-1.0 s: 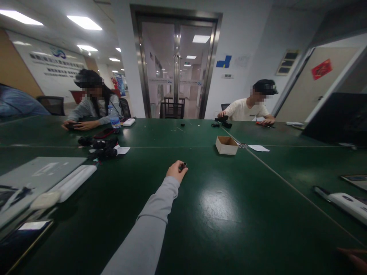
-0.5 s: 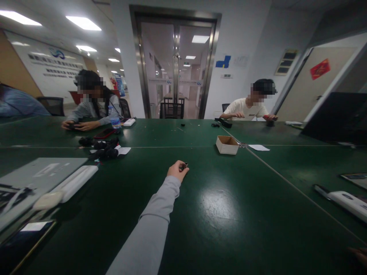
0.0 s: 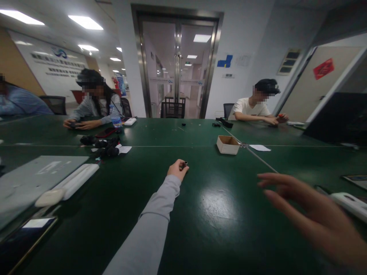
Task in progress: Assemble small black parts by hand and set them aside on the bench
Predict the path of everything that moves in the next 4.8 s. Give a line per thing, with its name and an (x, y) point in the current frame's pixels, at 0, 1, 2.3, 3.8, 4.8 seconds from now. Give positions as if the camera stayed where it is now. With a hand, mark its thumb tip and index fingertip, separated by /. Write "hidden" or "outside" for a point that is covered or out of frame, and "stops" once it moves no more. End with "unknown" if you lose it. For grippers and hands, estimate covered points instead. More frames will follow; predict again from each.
left hand: (187, 167)/(185, 164) (183, 160)/(180, 157) (182, 159)/(179, 162) stops

